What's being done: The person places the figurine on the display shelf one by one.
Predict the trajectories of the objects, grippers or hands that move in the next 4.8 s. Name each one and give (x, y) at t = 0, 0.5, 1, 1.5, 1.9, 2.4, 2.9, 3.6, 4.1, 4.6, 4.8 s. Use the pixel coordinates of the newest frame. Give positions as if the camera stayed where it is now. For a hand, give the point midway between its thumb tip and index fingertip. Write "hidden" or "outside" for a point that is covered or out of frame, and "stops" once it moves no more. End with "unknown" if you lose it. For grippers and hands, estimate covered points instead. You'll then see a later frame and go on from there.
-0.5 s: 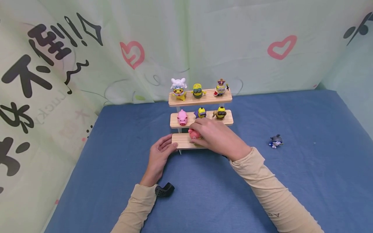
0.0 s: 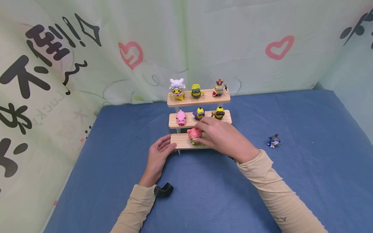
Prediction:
right hand: (201, 136) (210, 134) (223, 134) (235, 135) (243, 135) (255, 135) (264, 136) (270, 139) (272, 141) (269, 140) (267, 139)

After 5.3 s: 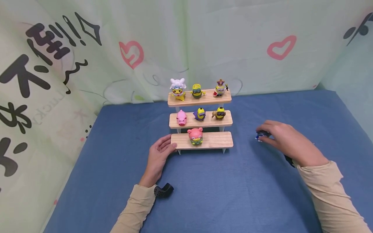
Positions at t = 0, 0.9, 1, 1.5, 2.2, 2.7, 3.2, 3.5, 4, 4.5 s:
small dark gray and blue figurine: (262, 135) (242, 132) (239, 132) (230, 133) (220, 134) (215, 135) (213, 136) (212, 136) (213, 136) hidden
right hand: (260, 137) (241, 133) (239, 133) (230, 134) (220, 135) (215, 136) stops

